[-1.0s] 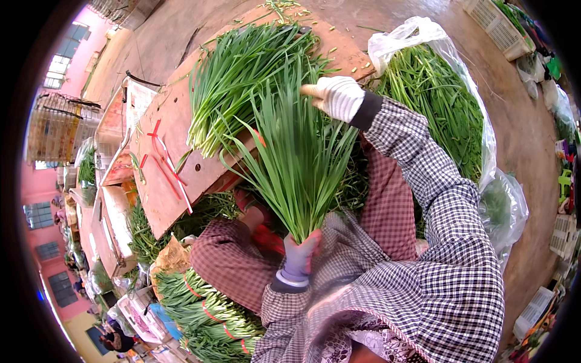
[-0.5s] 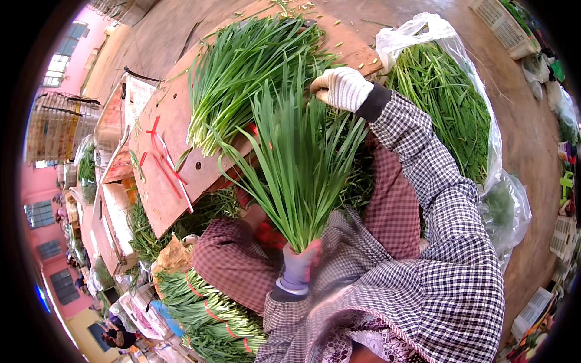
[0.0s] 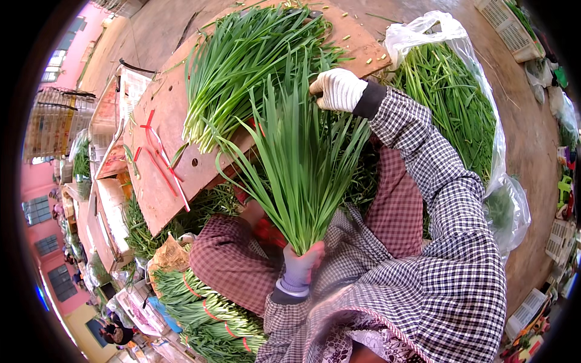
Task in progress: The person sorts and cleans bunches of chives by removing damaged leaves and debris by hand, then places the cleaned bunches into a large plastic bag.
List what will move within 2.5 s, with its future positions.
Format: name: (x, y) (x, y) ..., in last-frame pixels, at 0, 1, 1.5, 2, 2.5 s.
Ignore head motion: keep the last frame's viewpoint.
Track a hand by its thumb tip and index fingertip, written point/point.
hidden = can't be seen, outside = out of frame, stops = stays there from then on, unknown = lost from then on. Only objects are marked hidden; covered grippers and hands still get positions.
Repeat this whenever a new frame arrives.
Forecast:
right hand: (321, 100)/(312, 94) (318, 107)/(310, 98) (350, 82)/(358, 81) (340, 103)/(348, 97) (322, 112)/(316, 101)

